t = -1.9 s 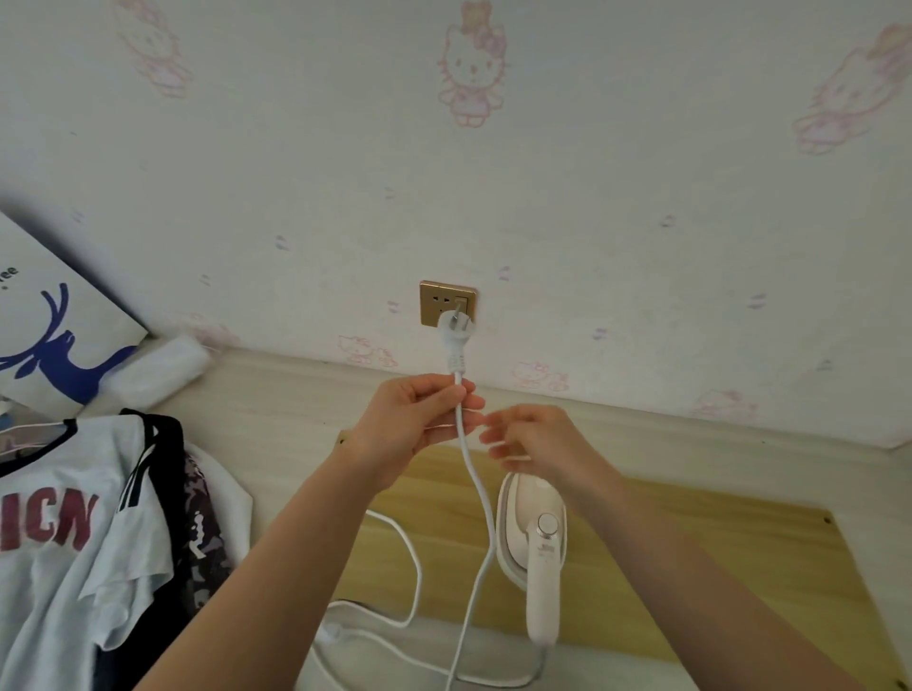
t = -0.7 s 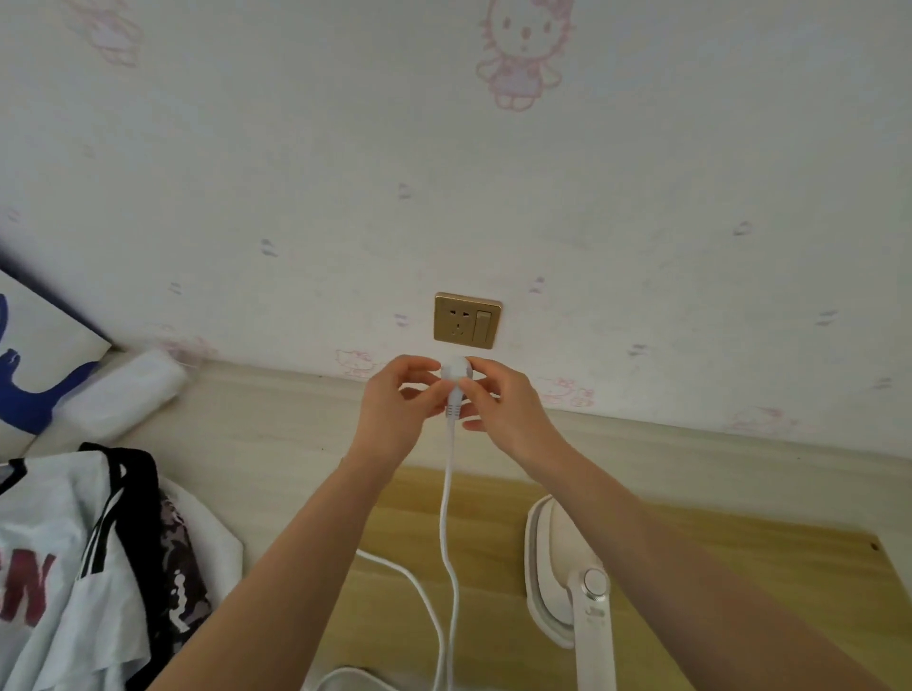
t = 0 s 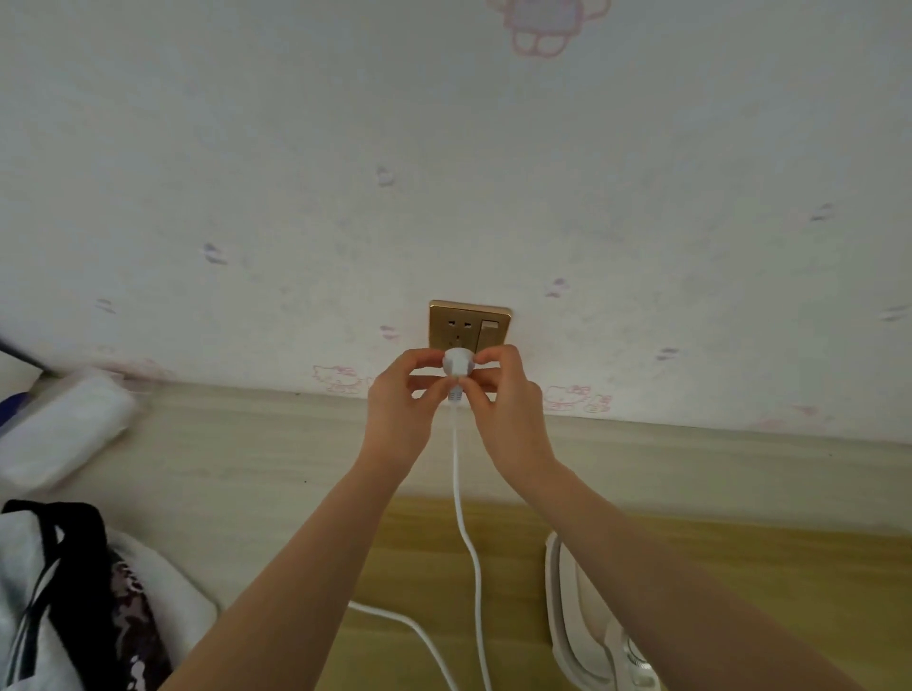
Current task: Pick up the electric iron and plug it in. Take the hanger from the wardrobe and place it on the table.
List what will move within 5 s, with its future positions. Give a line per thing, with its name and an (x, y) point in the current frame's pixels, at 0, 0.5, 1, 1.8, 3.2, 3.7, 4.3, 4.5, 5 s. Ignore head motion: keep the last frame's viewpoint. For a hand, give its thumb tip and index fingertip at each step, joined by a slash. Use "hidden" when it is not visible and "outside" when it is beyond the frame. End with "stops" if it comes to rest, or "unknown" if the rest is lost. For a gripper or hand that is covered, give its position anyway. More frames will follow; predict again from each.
left hand: (451, 374)/(449, 354) (449, 364)/(450, 344) (438, 364)/(443, 342) (488, 425)/(489, 401) unknown
right hand: (461, 375)/(475, 359) (462, 362)/(472, 351) (465, 357)/(470, 353) (550, 455)/(555, 434) unknown

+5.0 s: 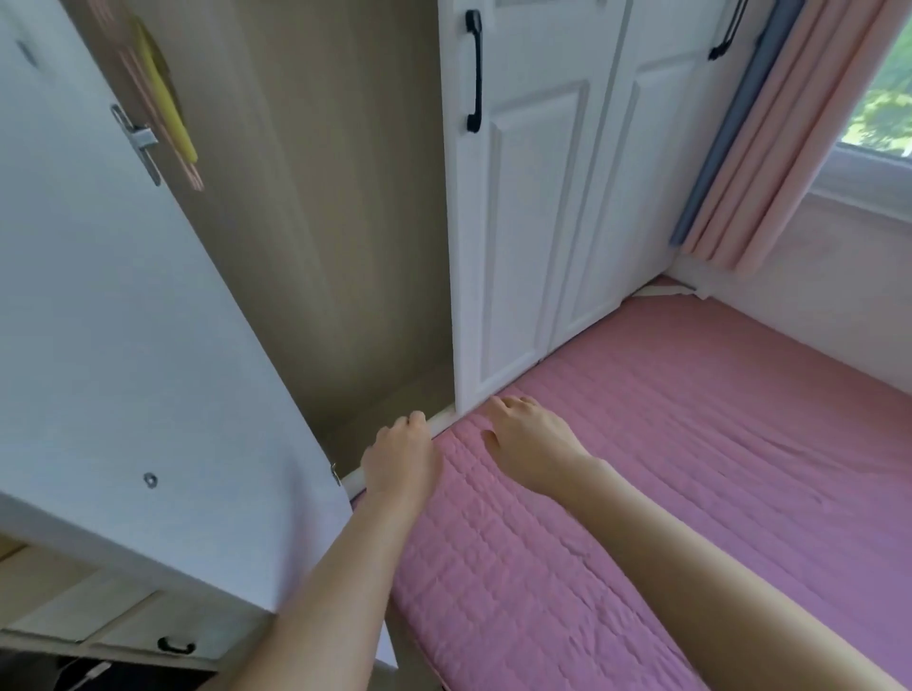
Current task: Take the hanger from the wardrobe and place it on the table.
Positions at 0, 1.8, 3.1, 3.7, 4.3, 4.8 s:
bunch of pink and yellow hangers: (161, 100) (179, 61) (189, 29) (269, 64) (369, 205) (376, 278)
left hand: (418, 436)/(420, 424) (148, 87)/(172, 80) (140, 58)/(163, 39) (225, 100)/(244, 87) (362, 227)/(371, 238) (387, 278)/(402, 288)
right hand: (486, 421)/(489, 411) (140, 29)/(159, 60) (183, 7)/(175, 27) (263, 55)/(254, 67) (358, 207)/(354, 228) (369, 269)/(361, 292)

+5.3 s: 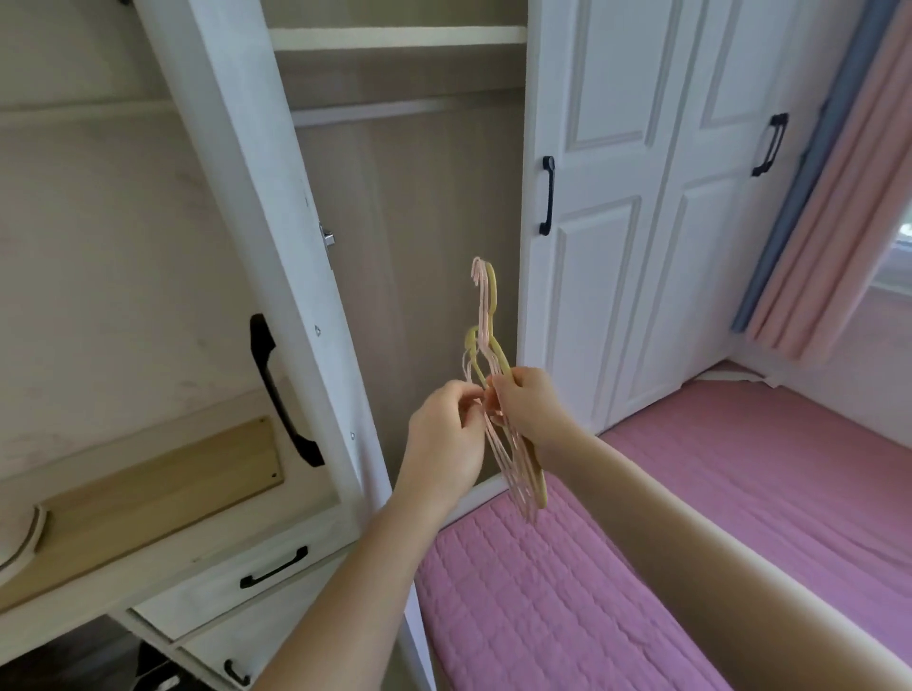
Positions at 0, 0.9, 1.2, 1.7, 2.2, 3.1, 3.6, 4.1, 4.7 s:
bunch of pink and yellow hangers: (496, 392) (516, 437) (499, 401) (487, 394) (571, 357) (653, 259) (616, 238) (596, 228) (570, 220)
white wardrobe door with black handle: (285, 285) (285, 285) (335, 345) (336, 316) (386, 266) (426, 202) (419, 194) (411, 197) (400, 198)
left hand: (477, 394)/(489, 388) (268, 483)/(273, 462) (285, 413)/(276, 376) (302, 400)/(293, 394) (447, 361)/(438, 362) (575, 265)/(567, 261) (559, 231)/(564, 222) (499, 239)/(521, 219) (492, 238)/(506, 205)
right hand: (495, 376)/(482, 392) (403, 515)/(465, 492) (356, 485)/(447, 422) (352, 465)/(422, 413) (485, 413)/(505, 414) (585, 291)/(609, 278) (565, 257)/(585, 252) (549, 245)/(567, 242) (532, 237)/(544, 228)

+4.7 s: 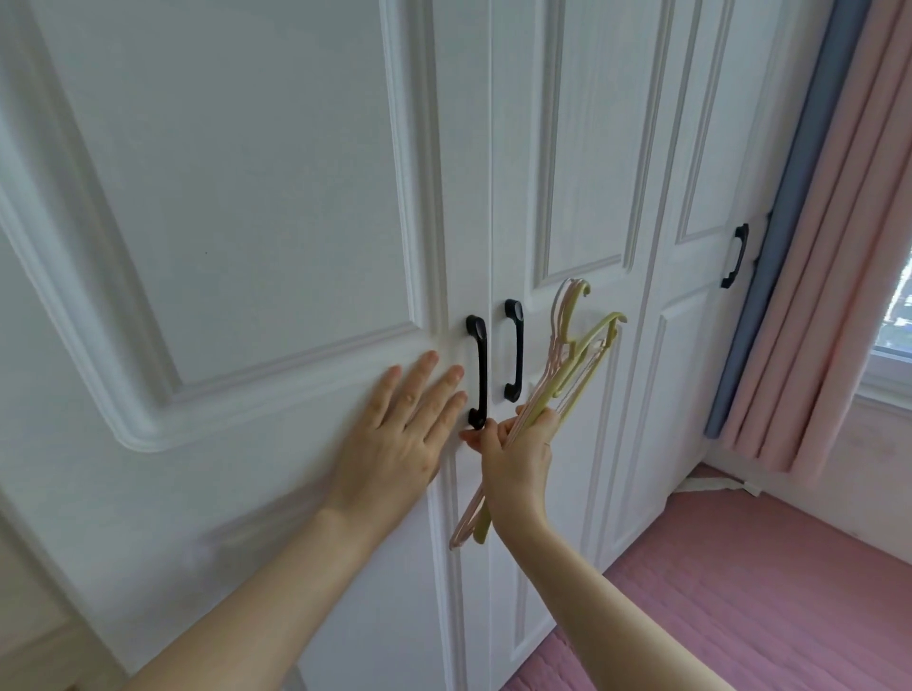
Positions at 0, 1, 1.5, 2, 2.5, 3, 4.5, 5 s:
bunch of pink and yellow hangers: (553, 392) (582, 417) (672, 678) outside hidden hidden outside outside
white wardrobe door with black handle: (278, 370) (283, 374) (314, 449) (314, 449) (314, 449) (314, 449) (314, 449) hidden
left hand: (435, 427)/(454, 378) (415, 440)/(446, 395) (475, 649)/(465, 560) outside outside unknown
right hand: (496, 417)/(514, 403) (525, 444)/(549, 434) outside unknown

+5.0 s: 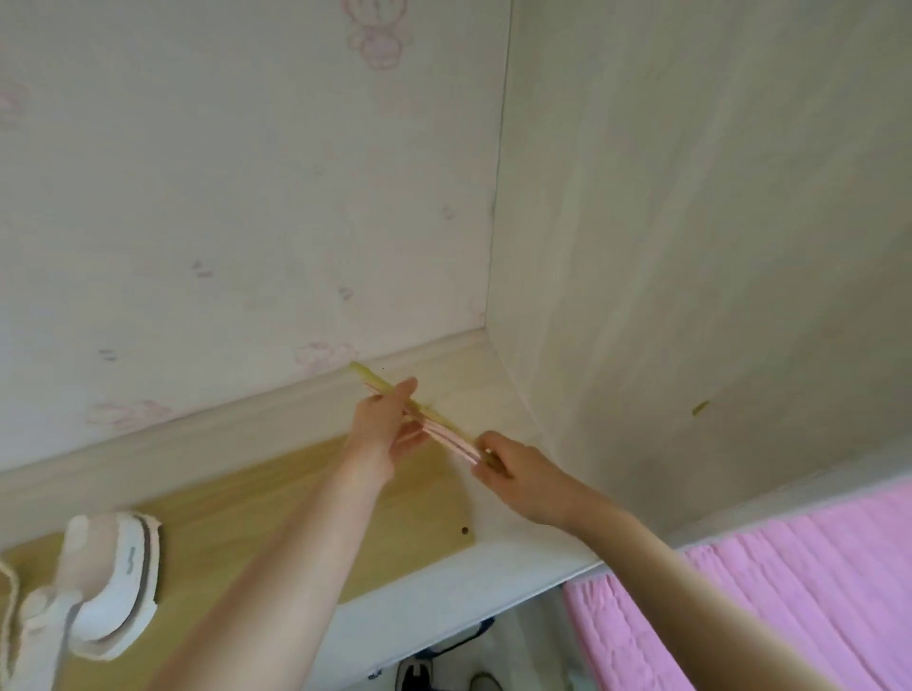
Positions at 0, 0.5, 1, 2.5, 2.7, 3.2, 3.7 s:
bunch of pink and yellow hangers: (445, 432) (463, 416) (449, 419) (474, 441) (476, 444) (481, 451) (486, 445)
left hand: (418, 385)/(417, 400) (420, 377)/(426, 382) (447, 402)/(453, 413) (399, 507)/(405, 490) (402, 492)/(408, 483) (403, 503)/(408, 493) (400, 495)/(406, 481)
right hand: (467, 457)/(474, 468) (482, 428)/(488, 429) (471, 453)/(467, 448) (462, 479)/(459, 468) (465, 483)/(465, 476) (466, 503)/(466, 481) (480, 501)/(473, 471)

